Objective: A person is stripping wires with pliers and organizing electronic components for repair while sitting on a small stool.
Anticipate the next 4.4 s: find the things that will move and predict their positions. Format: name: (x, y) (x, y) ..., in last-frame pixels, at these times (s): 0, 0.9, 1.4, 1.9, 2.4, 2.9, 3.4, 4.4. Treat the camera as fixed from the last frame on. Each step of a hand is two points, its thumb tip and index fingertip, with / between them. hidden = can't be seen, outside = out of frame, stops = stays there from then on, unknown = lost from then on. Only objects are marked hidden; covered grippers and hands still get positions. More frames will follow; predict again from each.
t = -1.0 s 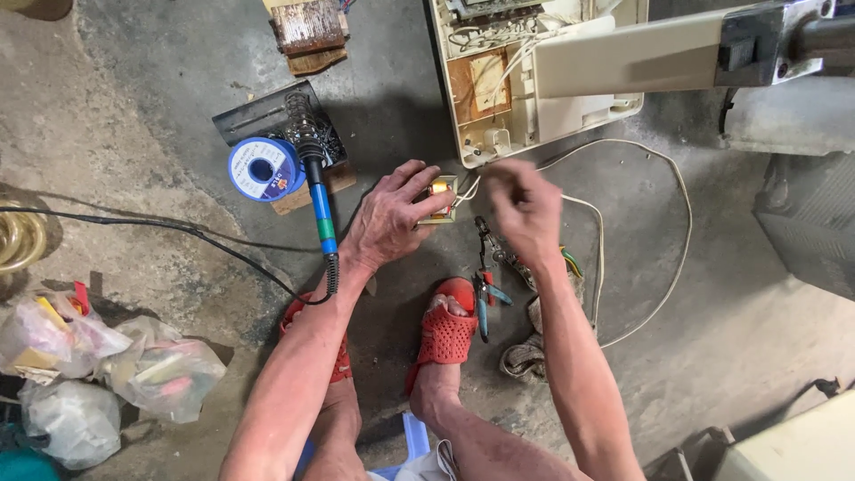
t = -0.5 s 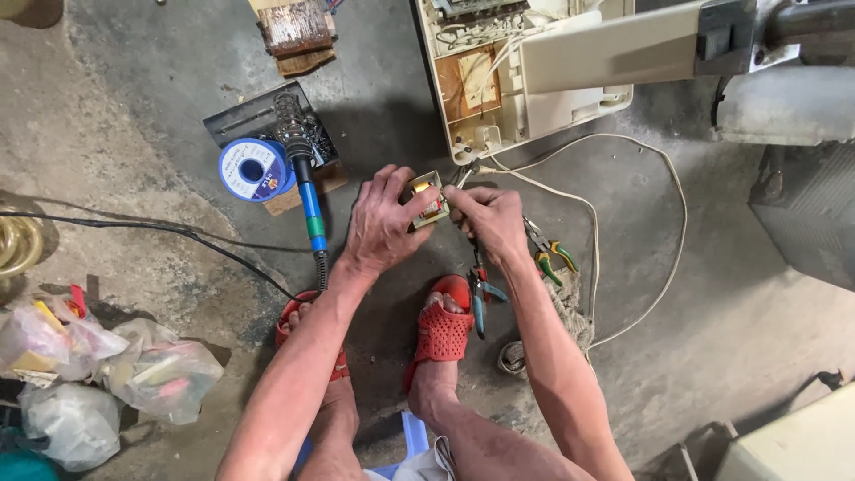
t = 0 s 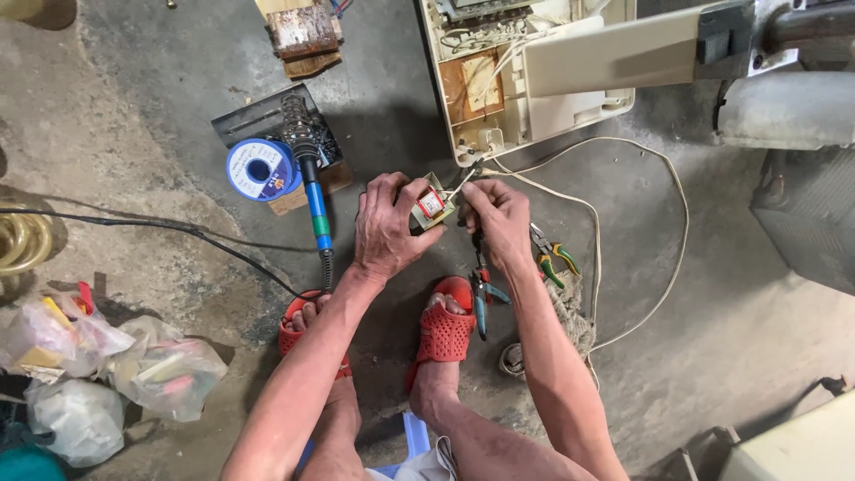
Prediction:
blue and black soldering iron: (314, 191) (322, 178) (423, 276) (471, 291) (456, 282) (421, 264) (430, 261) (417, 257)
blue spool of solder wire: (261, 170) (261, 170) (277, 179) (360, 344) (394, 257) (388, 294) (386, 297) (371, 300)
left hand: (440, 227)/(425, 183) (334, 350)/(336, 340) (293, 198)/(248, 143) (376, 364)/(359, 306) (400, 273)/(383, 220) (395, 324)/(379, 257) (380, 317)/(372, 249) (350, 302)/(359, 242)
right hand: (465, 187)/(464, 190) (299, 224)/(281, 204) (417, 342)/(416, 313) (464, 319)/(479, 324) (442, 319)/(456, 312) (408, 315)/(432, 304) (423, 309)/(439, 298) (404, 318)/(430, 294)

